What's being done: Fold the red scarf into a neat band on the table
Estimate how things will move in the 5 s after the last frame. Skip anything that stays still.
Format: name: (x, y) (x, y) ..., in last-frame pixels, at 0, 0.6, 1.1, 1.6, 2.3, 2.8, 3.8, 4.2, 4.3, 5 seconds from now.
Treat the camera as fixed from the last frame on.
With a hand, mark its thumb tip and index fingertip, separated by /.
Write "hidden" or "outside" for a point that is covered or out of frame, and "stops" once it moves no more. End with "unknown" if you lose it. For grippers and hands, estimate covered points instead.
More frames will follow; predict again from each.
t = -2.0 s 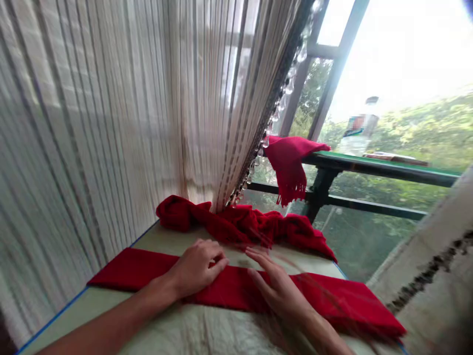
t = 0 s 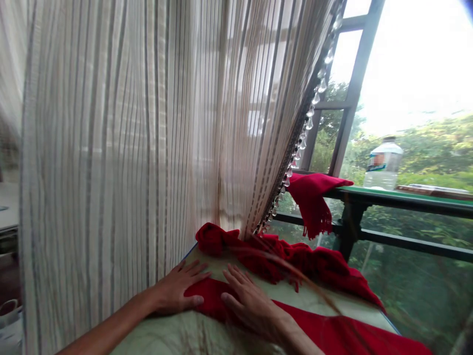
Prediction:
folded red scarf: (285, 318) (283, 317) (281, 313) (275, 310) (288, 319) (240, 308) (285, 317) stops
left hand: (201, 303)/(212, 273) (208, 282)/(216, 267) (240, 263)/(237, 272) (238, 269)/(244, 268) (244, 291)/(249, 272) (242, 285)/(246, 277) stops
right hand: (223, 299)/(224, 272) (215, 309)/(215, 278) (215, 310)/(213, 280) (219, 312)/(219, 276) (237, 318)/(241, 286) stops

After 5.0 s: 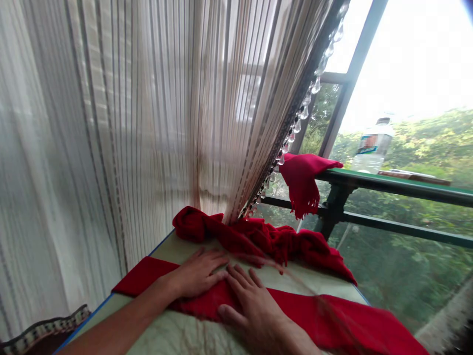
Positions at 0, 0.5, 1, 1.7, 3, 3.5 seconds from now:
folded red scarf: (273, 306) (273, 305) (273, 305) (275, 305) (238, 300) (238, 301)
right hand: (219, 314)/(222, 275) (220, 313)/(223, 274) (219, 313)/(223, 275) (229, 304)/(232, 271) (247, 310)/(243, 276) (246, 311)/(243, 276)

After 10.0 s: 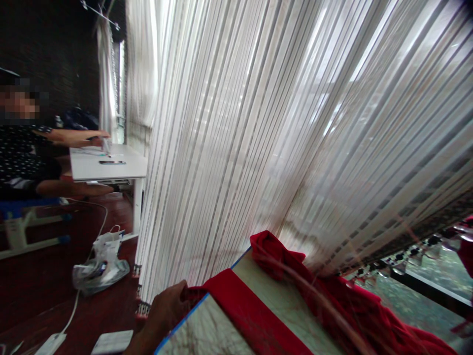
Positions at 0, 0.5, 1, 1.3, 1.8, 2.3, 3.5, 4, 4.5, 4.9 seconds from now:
folded red scarf: (259, 323) (281, 348) outside outside outside outside outside outside outside outside

